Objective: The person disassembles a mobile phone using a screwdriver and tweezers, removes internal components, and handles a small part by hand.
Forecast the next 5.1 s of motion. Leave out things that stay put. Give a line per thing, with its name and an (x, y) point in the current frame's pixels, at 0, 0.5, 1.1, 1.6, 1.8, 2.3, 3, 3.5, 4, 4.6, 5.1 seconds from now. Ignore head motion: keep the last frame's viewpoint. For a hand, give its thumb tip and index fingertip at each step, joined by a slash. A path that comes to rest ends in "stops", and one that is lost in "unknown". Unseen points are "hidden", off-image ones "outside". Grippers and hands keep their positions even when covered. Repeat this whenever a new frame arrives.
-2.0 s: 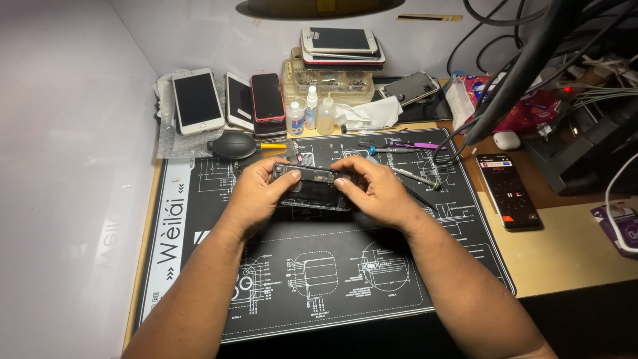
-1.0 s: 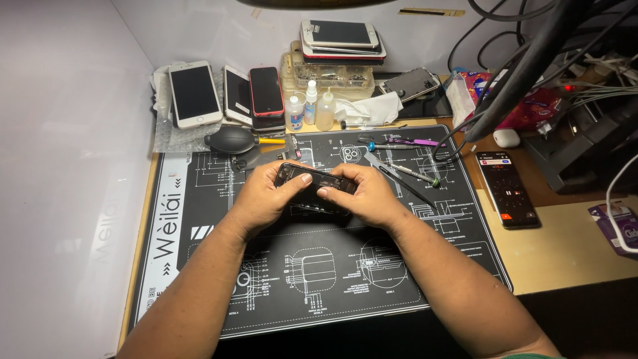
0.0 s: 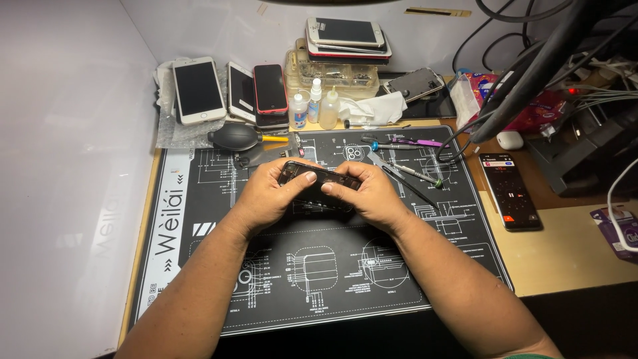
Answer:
opened phone chassis: (319, 188) (320, 190) (318, 186) (320, 186) (318, 185) (315, 187) (311, 177) stops
left hand: (315, 174)/(320, 167) (316, 175)/(322, 167) (315, 174)/(317, 170) (318, 176)/(316, 175) (316, 173)/(315, 172) (310, 169)/(309, 170) (307, 156)/(304, 158) (307, 162)/(304, 165) (310, 157)/(307, 160) (305, 154)/(303, 155) (311, 163)/(305, 164)
right hand: (326, 188)/(330, 184) (324, 187)/(329, 184) (323, 188)/(329, 184) (323, 185)/(329, 185) (321, 192)/(327, 184) (340, 160)/(323, 171) (334, 187)/(332, 159) (329, 192)/(331, 164) (328, 195)/(331, 164) (336, 184)/(332, 157) (332, 189)/(336, 168)

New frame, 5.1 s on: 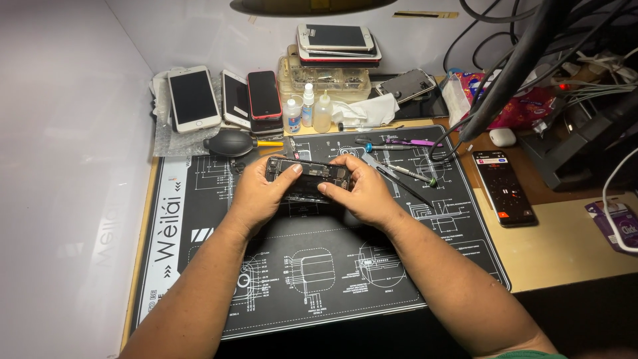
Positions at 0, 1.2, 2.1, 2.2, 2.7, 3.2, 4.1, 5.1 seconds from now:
opened phone chassis: (308, 179) (305, 179) (295, 152) (294, 152) (303, 190) (324, 214) stops
black tweezers: (407, 187) (407, 187) (407, 187) (407, 187) (397, 177) (395, 171) (340, 201) (334, 202)
left hand: (302, 165)/(297, 166) (295, 162)/(293, 160) (311, 182)/(285, 140) (309, 181)/(287, 141) (299, 202)/(304, 174) (308, 217)/(318, 191) (298, 223)/(301, 221) (298, 224)/(304, 223)
right hand: (325, 190)/(329, 170) (321, 193)/(328, 171) (314, 198)/(309, 167) (316, 199)/(309, 167) (412, 180)/(408, 177) (402, 180)/(394, 164) (332, 206)/(329, 206) (328, 209)/(325, 209)

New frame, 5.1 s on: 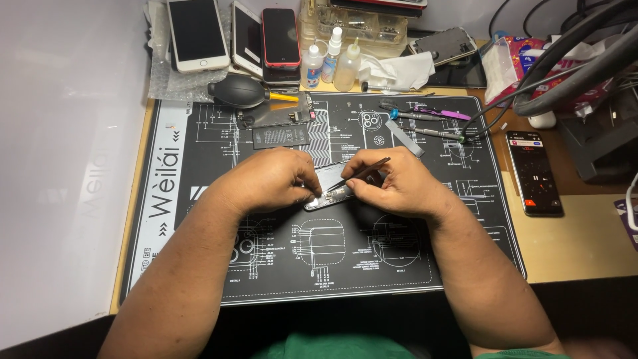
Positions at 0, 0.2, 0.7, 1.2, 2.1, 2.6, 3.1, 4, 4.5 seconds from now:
left hand: (312, 195)/(318, 194) (310, 196)/(314, 192) (312, 200)/(318, 193) (309, 200)/(320, 185) (311, 196)/(322, 171) (310, 195)/(320, 174) (311, 195)/(323, 170) (311, 197)/(318, 186) (315, 197)/(320, 195)

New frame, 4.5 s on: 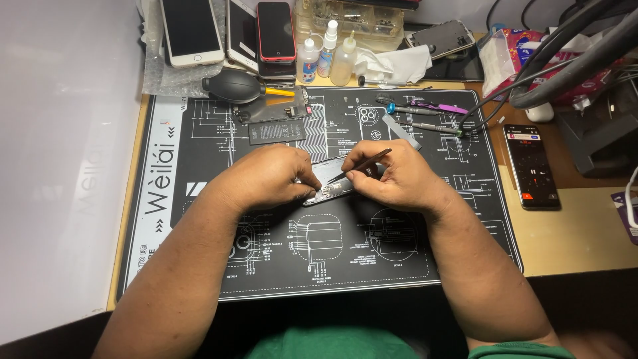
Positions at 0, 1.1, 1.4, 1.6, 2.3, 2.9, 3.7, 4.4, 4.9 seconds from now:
black tweezers: (359, 167) (354, 172) (354, 169) (353, 170) (370, 158) (373, 173) stops

